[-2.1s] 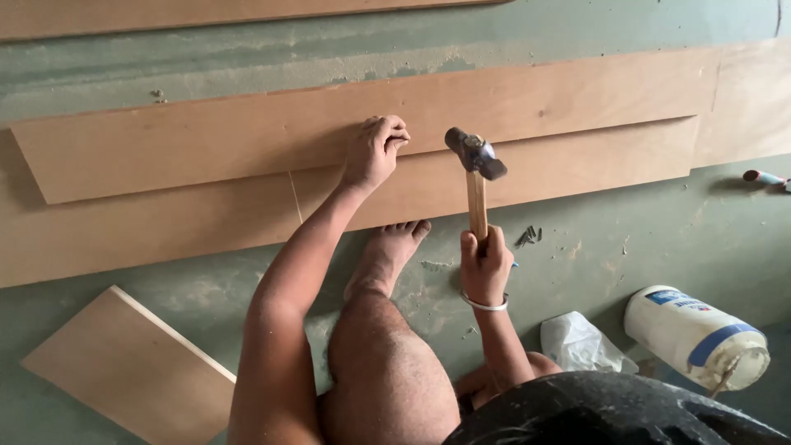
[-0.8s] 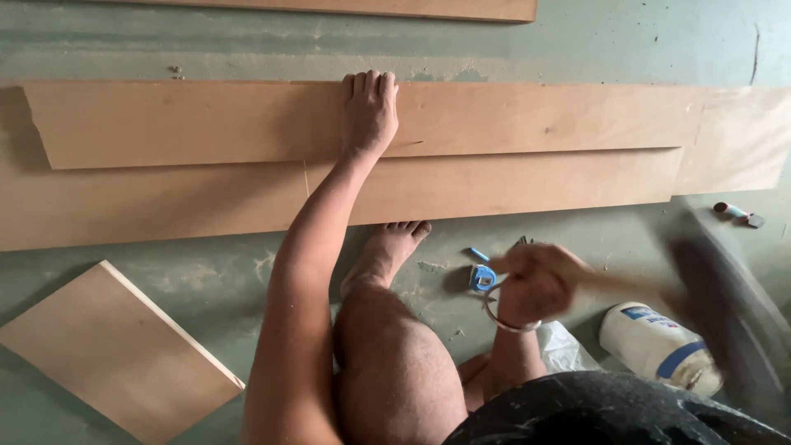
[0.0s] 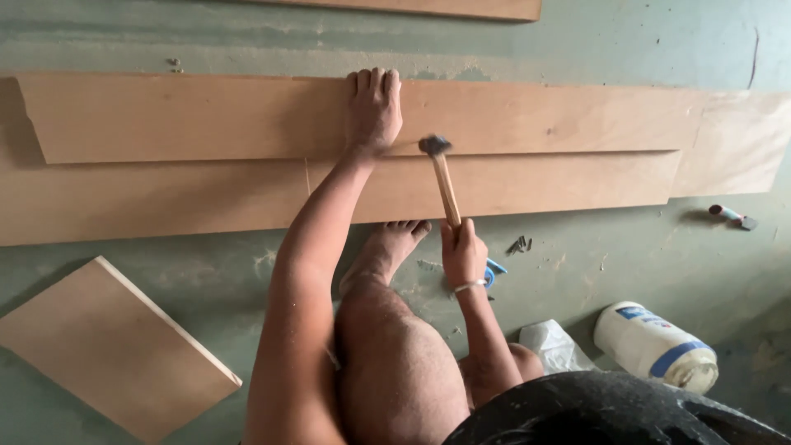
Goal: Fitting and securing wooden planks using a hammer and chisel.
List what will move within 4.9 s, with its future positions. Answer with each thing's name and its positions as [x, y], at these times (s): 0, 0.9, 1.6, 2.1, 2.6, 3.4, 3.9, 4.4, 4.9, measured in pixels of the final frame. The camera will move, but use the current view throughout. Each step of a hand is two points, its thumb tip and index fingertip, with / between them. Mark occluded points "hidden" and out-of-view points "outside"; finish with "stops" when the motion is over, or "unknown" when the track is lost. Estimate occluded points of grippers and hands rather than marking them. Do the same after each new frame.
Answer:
wooden-handled hammer: [446, 188] [586, 295] [491, 222] [485, 217] [448, 192] [486, 210] [517, 228] [542, 243] [562, 255]
joined plywood planks (narrow strip on wider boards): [371, 124] [371, 124] [371, 124] [371, 124] [371, 124] [371, 124] [371, 124] [371, 124] [352, 109]
left hand: [396, 84]/[393, 76] [395, 89]/[397, 78] [389, 90]/[390, 77] [383, 91]/[385, 77] [384, 93]/[386, 77] [373, 87]/[373, 82] [393, 159]/[392, 112] [461, 184]/[482, 125] [443, 126]/[456, 68]
right hand: [476, 226]/[476, 224] [547, 295]/[536, 262] [453, 228]/[460, 233] [511, 268]/[495, 248] [475, 227]/[472, 243] [484, 248]/[489, 251] unknown

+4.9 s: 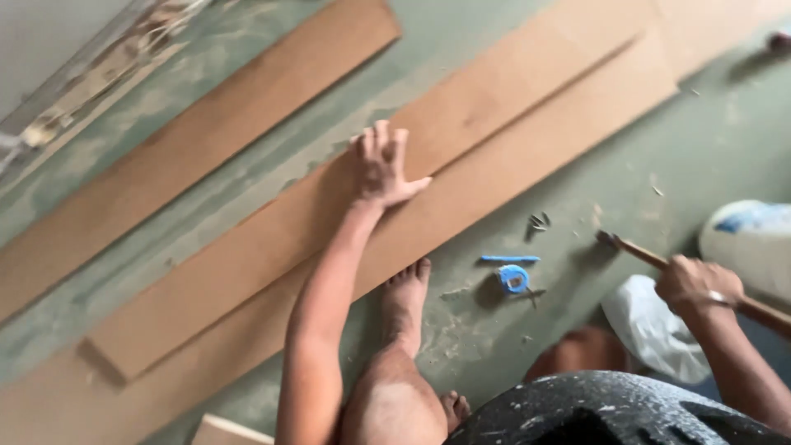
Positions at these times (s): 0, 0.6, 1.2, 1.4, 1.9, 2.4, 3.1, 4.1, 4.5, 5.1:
wooden-handled hammer: [667, 266] [682, 262] [689, 259] [689, 260] [681, 250] [663, 270] [666, 250] [387, 197] [390, 182] [423, 187]
joined plywood planks (narrow strip on wider boards): [358, 192] [315, 234] [265, 195] stops
small metal nail: hidden hidden hidden hidden hidden [463, 169] [296, 171] [284, 171] [283, 175] [282, 195]
left hand: [426, 182]/[404, 131] [394, 202]/[369, 164] [480, 235]/[487, 227] [531, 228]/[538, 225] [566, 204]/[561, 202] [446, 177]/[458, 167] [337, 159]/[335, 159] [330, 164]/[334, 162] [331, 163]/[334, 160] [316, 137]/[308, 130]
right hand: [675, 275]/[677, 287] [672, 263]/[672, 270] [681, 258]/[680, 262] [680, 260]/[676, 264] [669, 251]/[666, 253] [663, 276]/[666, 281] [663, 273]/[678, 287] [393, 229]/[404, 227] [405, 225]/[417, 231] [429, 237]/[440, 241]

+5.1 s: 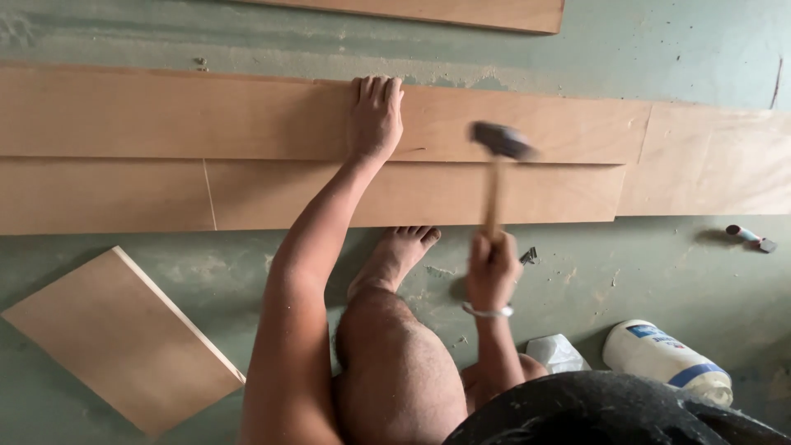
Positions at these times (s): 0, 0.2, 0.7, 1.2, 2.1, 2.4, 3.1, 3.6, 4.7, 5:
wooden-handled hammer: [494, 192] [569, 318] [634, 341] [627, 270] [476, 184] [596, 320] [482, 210] [529, 266] [484, 198] [595, 282]
left hand: [400, 93]/[398, 82] [399, 94]/[397, 81] [402, 94]/[402, 82] [399, 98]/[406, 77] [402, 97]/[407, 80] [403, 100]/[408, 81] [407, 102]/[411, 80] [408, 99]/[413, 79] [403, 94]/[410, 78] [430, 94]/[427, 81]
right hand: [481, 238]/[487, 245] [515, 277]/[516, 267] [565, 292]/[535, 273] [548, 270]/[535, 258] [469, 222]/[479, 232] [519, 242]/[522, 244] [503, 253]/[508, 256] [505, 260]/[497, 243] [481, 235]/[493, 249] [592, 301]/[603, 318]

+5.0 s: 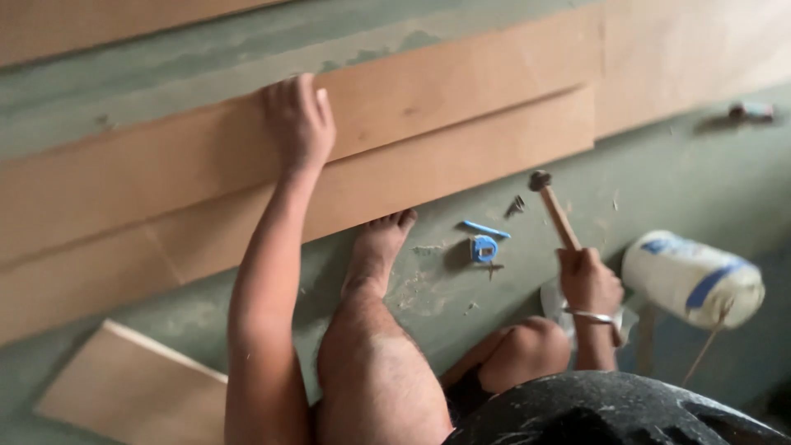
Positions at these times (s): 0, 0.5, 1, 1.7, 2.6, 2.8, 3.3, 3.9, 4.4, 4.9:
wooden-handled hammer: [562, 229] [603, 290] [602, 279] [617, 266] [611, 271] [605, 269] [613, 142] [521, 78] [545, 90] [626, 137]
left hand: [322, 90]/[312, 79] [504, 211]/[509, 207] [509, 213]/[510, 205] [503, 206]/[502, 204] [485, 8]/[484, 4] [491, 9]/[490, 5] [492, 10]/[492, 8] [484, 10]/[492, 9] [443, 21]/outside [445, 22]/outside
right hand: [562, 249]/[578, 263] [593, 290]/[601, 297] [599, 282]/[601, 286] [614, 269]/[613, 271] [606, 272]/[606, 272] [599, 274]/[602, 275] [596, 189]/[594, 187] [519, 125]/[527, 138] [533, 138]/[536, 150] [568, 154]/[563, 145]

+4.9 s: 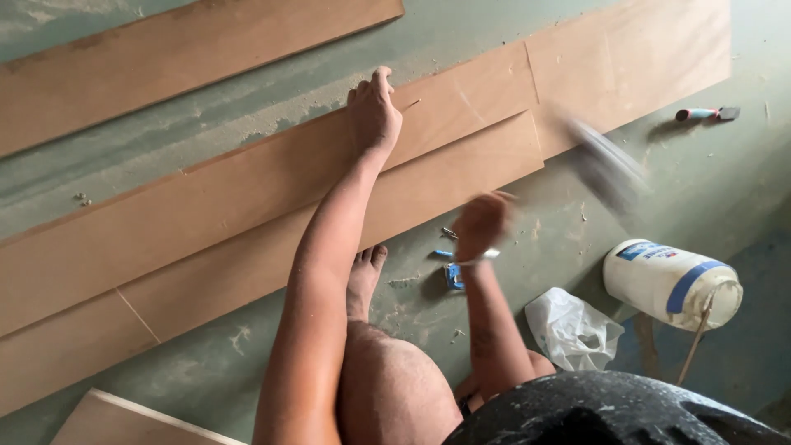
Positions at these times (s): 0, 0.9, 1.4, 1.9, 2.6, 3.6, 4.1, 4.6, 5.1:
wooden-handled hammer: [550, 183] [660, 248] [637, 180] [521, 127] [667, 265] [600, 326] [620, 325] [627, 316] [621, 306]
left hand: [380, 98]/[387, 75] [375, 98]/[382, 80] [377, 98]/[382, 78] [377, 96]/[382, 77] [383, 98]/[388, 78] [414, 102]/[410, 94] [487, 216]/[492, 212] [461, 250]/[460, 248] [487, 185]/[491, 179]
right hand: [501, 204]/[494, 196] [579, 223]/[563, 217] [530, 203]/[525, 202] [500, 192]/[496, 195] [553, 212]/[533, 210] [594, 328]/[607, 334] [623, 323]/[624, 326] [623, 311]/[624, 316] [622, 302]/[622, 307]

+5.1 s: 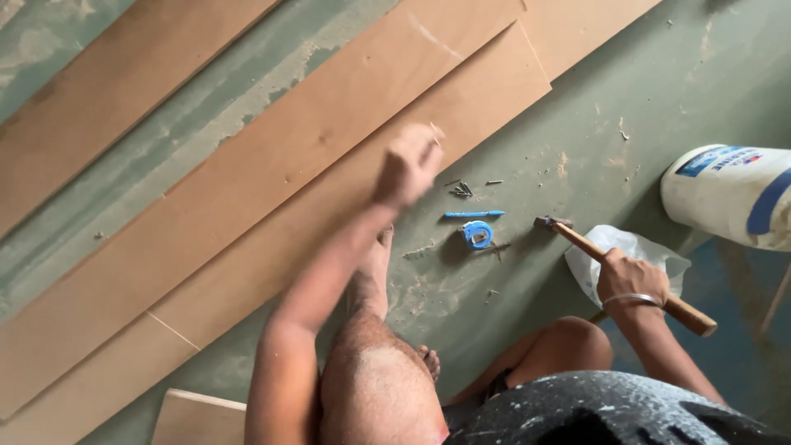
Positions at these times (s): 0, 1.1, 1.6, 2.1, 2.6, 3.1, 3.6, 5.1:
wooden-handled hammer: [615, 268] [464, 145] [473, 128] [451, 117] [444, 130] [433, 130] [508, 175] [617, 291]
small metal nail: [436, 131] [386, 85] stops
left hand: [438, 148]/[439, 141] [392, 82]/[391, 79] [383, 79]/[386, 65] [352, 66]/[345, 43] [355, 67]/[347, 39] [355, 62]/[345, 33] stops
right hand: [615, 264]/[617, 269] [466, 190]/[475, 200] [460, 183]/[462, 192] [455, 175]/[464, 186] [445, 176]/[453, 185] [455, 177]/[458, 184] [477, 196]/[483, 188] [515, 214]/[504, 195]

